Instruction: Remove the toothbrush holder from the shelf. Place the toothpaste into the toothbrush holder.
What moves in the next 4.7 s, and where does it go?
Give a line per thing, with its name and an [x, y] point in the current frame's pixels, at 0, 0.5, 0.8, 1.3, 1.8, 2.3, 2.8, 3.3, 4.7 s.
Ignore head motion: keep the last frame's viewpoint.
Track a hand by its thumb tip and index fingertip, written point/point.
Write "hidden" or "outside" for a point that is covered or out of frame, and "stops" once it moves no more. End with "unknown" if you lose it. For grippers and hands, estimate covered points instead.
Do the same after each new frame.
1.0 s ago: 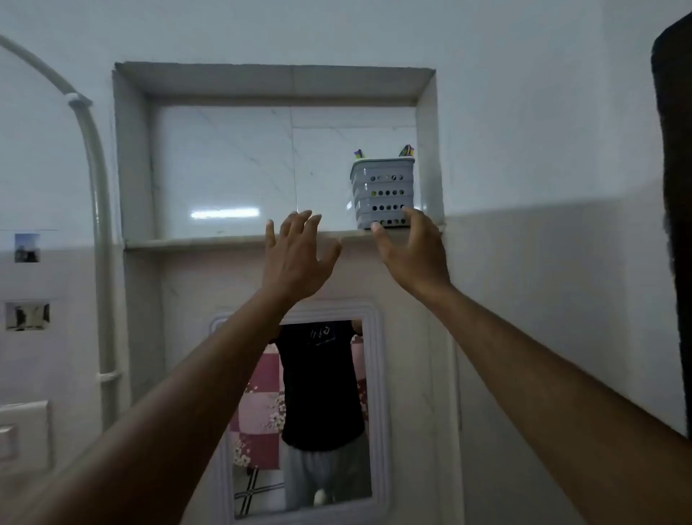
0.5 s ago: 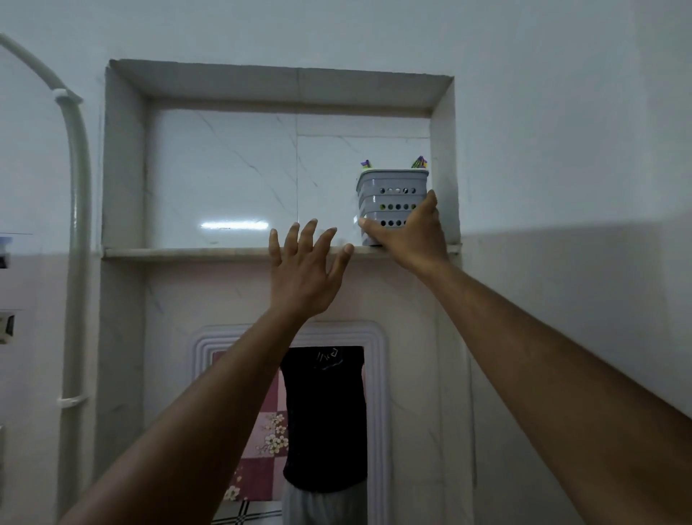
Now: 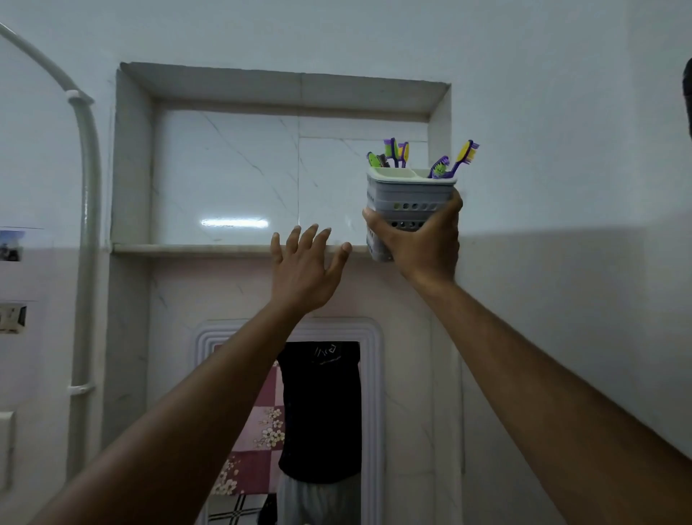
gray perforated toothbrush holder: [409, 211] [408, 304] [392, 432] outside outside outside outside outside outside
left hand: [346, 244]/[328, 227] [330, 312]/[311, 283] [316, 411]/[304, 379] outside outside outside outside outside outside
right hand: [365, 209]/[445, 187] [366, 305]/[449, 272] [351, 441]/[436, 397] outside outside outside outside outside outside

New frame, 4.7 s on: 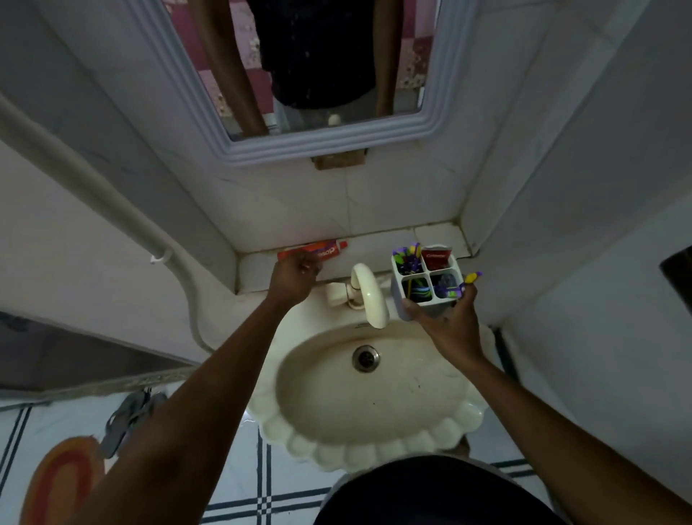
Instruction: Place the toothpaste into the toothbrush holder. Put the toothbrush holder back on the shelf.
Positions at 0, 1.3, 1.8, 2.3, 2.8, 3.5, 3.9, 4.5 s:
gray perforated toothbrush holder: [426, 280] [424, 284] [427, 286] [428, 287] [437, 265] outside hidden hidden
red and purple toothpaste tube with white cap: [436, 259] [438, 266] [437, 265] [435, 264] [453, 234] hidden hidden hidden
orange-red toothpaste tube: [313, 252] [403, 254] [420, 289] [419, 292] [426, 248] outside hidden hidden
left hand: [320, 267]/[319, 265] [377, 256]/[379, 245] [406, 273]/[413, 266] [400, 273]/[401, 269] [379, 253]/[365, 234] [560, 47]/outside unknown
right hand: [406, 301]/[449, 281] [396, 314]/[445, 283] [398, 316]/[450, 278] [398, 312]/[448, 275] [410, 281]/[468, 247] outside unknown

